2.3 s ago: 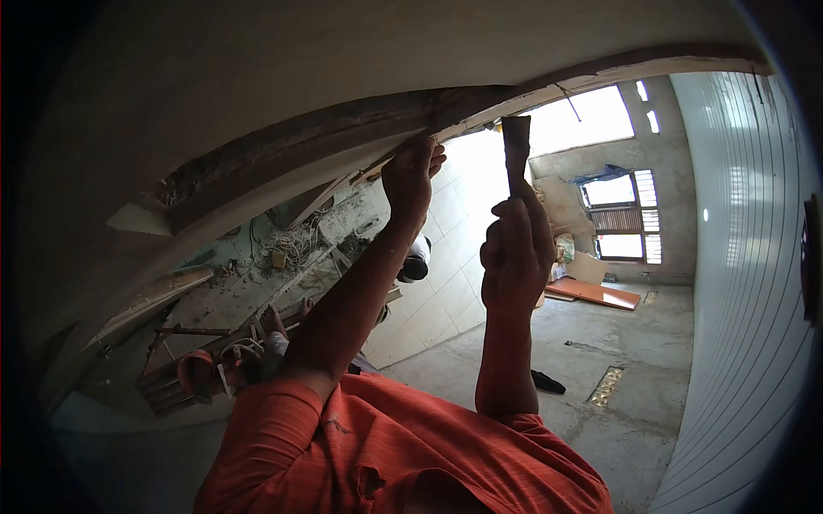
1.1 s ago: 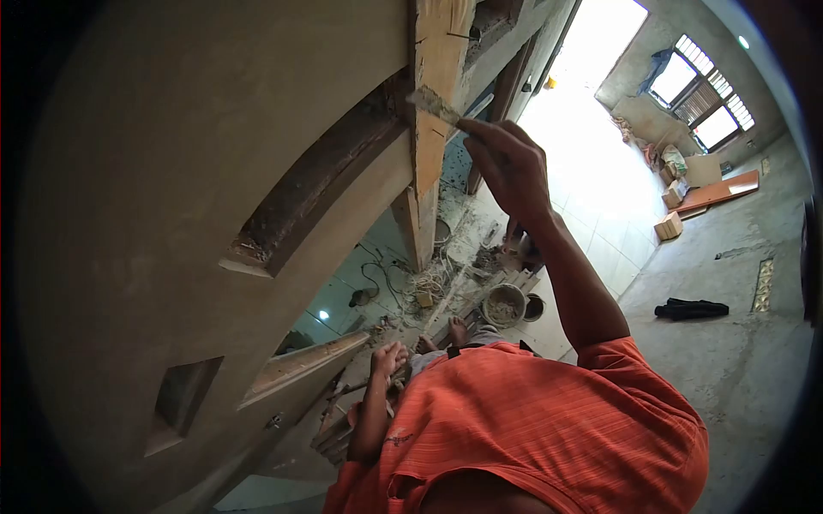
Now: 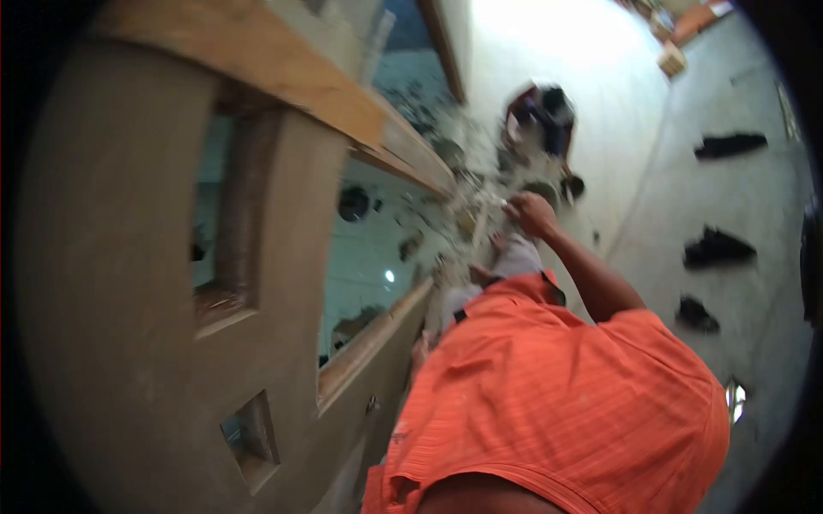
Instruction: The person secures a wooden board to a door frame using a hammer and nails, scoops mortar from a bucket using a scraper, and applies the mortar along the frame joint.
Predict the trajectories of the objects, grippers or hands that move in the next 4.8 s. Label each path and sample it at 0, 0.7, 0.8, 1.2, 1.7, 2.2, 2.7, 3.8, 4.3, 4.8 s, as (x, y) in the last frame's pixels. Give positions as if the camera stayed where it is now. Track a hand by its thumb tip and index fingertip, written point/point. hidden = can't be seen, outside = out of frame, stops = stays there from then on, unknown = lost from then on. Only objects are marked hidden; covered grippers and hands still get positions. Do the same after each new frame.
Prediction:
metal scraper with wooden handle: (507, 206) (541, 206) (540, 200) (537, 195) (535, 196) (536, 197) (543, 194) (264, 76) (259, 71) (311, 69)
left hand: (420, 330)/(431, 330) (490, 339)/(475, 321) (491, 338)/(476, 321) unknown
right hand: (502, 206)/(509, 203) (539, 207)/(546, 209) (539, 200)/(544, 202) (536, 196)/(539, 197) (532, 194)/(538, 196) (532, 195)/(539, 194) (540, 199)/(547, 195) (276, 80)/(280, 65) (266, 76)/(274, 61) (330, 82)/(332, 67)

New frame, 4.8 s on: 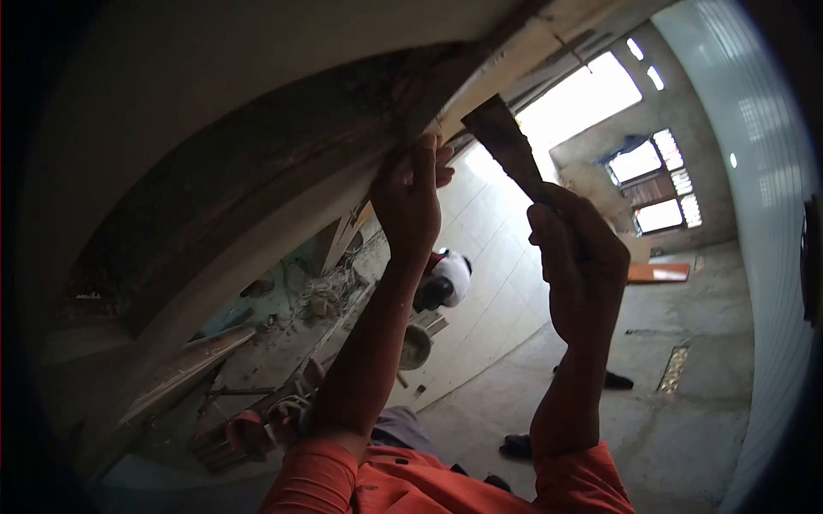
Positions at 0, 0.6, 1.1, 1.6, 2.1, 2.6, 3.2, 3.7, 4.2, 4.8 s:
metal scraper with wooden handle: (527, 176) (442, 353) (414, 341) (412, 341) (421, 345) (480, 277) (505, 116) (518, 121) (498, 195) (444, 141)
left hand: (430, 141)/(439, 142) (358, 391)/(349, 381) (346, 434)/(342, 426) (343, 432)/(340, 428) (347, 428)/(344, 424) (377, 356)/(373, 351) (436, 147)/(443, 146) (435, 139)/(441, 139) (433, 226)/(429, 213) (357, 400)/(349, 392)
right hand: (537, 220)/(539, 201) (443, 354)/(444, 359) (413, 341)/(415, 342) (410, 337)/(412, 340) (420, 348)/(423, 347) (484, 279)/(489, 259) (524, 141)/(527, 125) (535, 145)/(539, 134) (506, 227)/(506, 214) (438, 149)/(450, 151)

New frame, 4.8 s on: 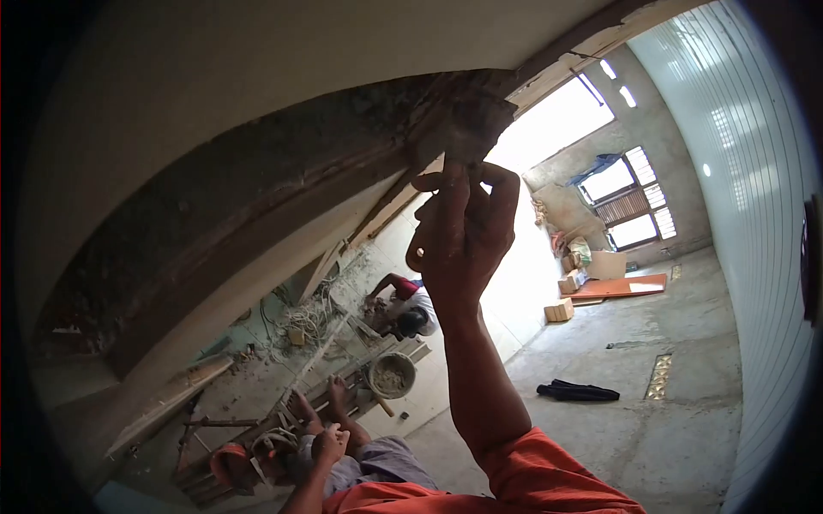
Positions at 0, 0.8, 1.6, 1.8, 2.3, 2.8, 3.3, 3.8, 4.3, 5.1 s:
metal scraper with wooden handle: (459, 164) (445, 189) (499, 190) (488, 193) (522, 158) (515, 202) (476, 175) (461, 149) (447, 188) (425, 154)
left hand: (348, 431)/(338, 424) (326, 438)/(317, 432) (328, 432)/(322, 428) (322, 432)/(317, 428) (324, 433)/(318, 430) (318, 431)/(313, 425) (340, 417)/(333, 412) (334, 415)/(327, 409) stops
right hand: (454, 173)/(464, 175) (440, 209)/(444, 212) (501, 186)/(509, 219) (491, 192)/(510, 226) (499, 121)/(521, 175) (504, 196)/(527, 211) (477, 179)/(475, 174) (466, 140)/(472, 144) (457, 175)/(460, 181) (442, 138)/(446, 151)

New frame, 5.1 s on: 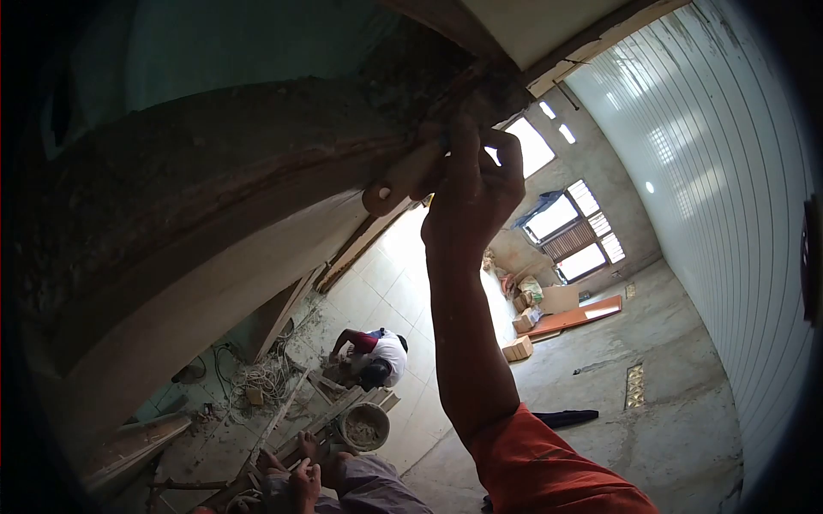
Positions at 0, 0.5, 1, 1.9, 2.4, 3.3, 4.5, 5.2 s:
metal scraper with wooden handle: (445, 139) (418, 191) (495, 188) (525, 179) (478, 168) (486, 180) (520, 187) (542, 171)
left hand: (317, 466)/(306, 461) (315, 466)/(304, 460) (303, 474)/(291, 467) (264, 493)/(267, 498) (259, 501)/(265, 511) (260, 495)/(265, 498) stops
right hand: (464, 122)/(462, 138) (431, 177)/(431, 192) (502, 201)/(496, 197) (532, 188)/(528, 188) (484, 164)/(483, 169) (495, 187)/(495, 189) (517, 161)/(518, 193) (535, 139)/(538, 177)

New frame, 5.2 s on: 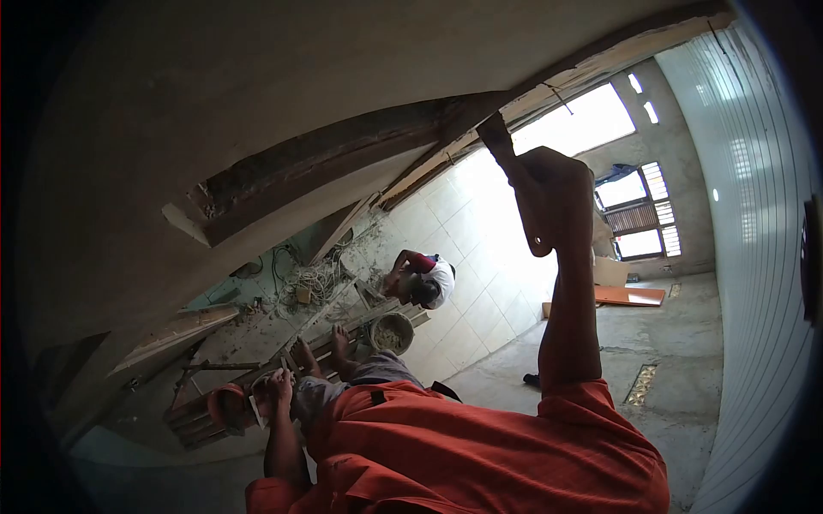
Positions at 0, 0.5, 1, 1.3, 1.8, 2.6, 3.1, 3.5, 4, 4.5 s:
metal scraper with wooden handle: (511, 167) (522, 166) (509, 144) (532, 169) (489, 153) (504, 156) (479, 157) (498, 178) (481, 165) (467, 168)
right hand: (501, 148)/(515, 169) (514, 153)/(526, 169) (496, 124)/(516, 149) (523, 153)/(538, 175) (477, 135)/(496, 157) (499, 137)/(511, 163) (476, 151)/(484, 156) (493, 168)/(502, 180) (479, 156)/(490, 168) (464, 162)/(473, 171)

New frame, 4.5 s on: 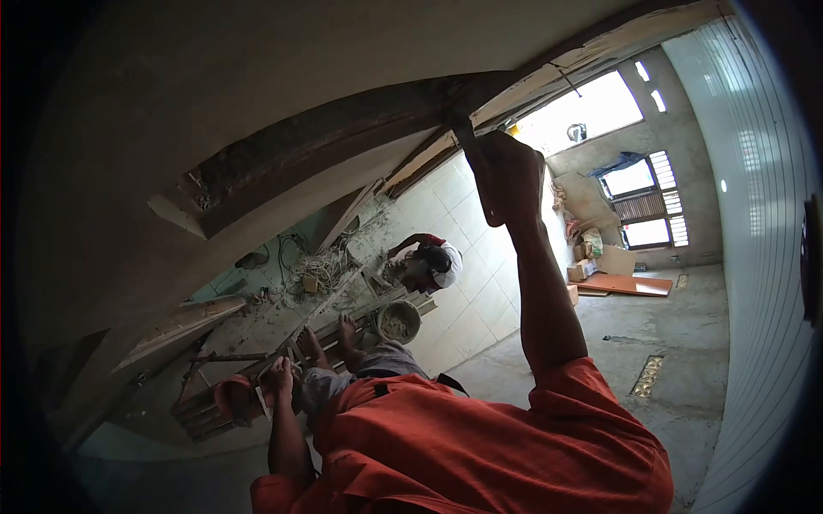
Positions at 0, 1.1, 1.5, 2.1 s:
metal scraper with wooden handle: (472, 152) (495, 153) (517, 155) (438, 343)
left hand: (283, 358)/(288, 360) (285, 359)/(290, 363) (282, 353)/(288, 358) (258, 352)/(258, 351)
right hand: (469, 145)/(479, 155) (495, 146)/(502, 157) (514, 148)/(522, 172) (435, 341)/(436, 342)

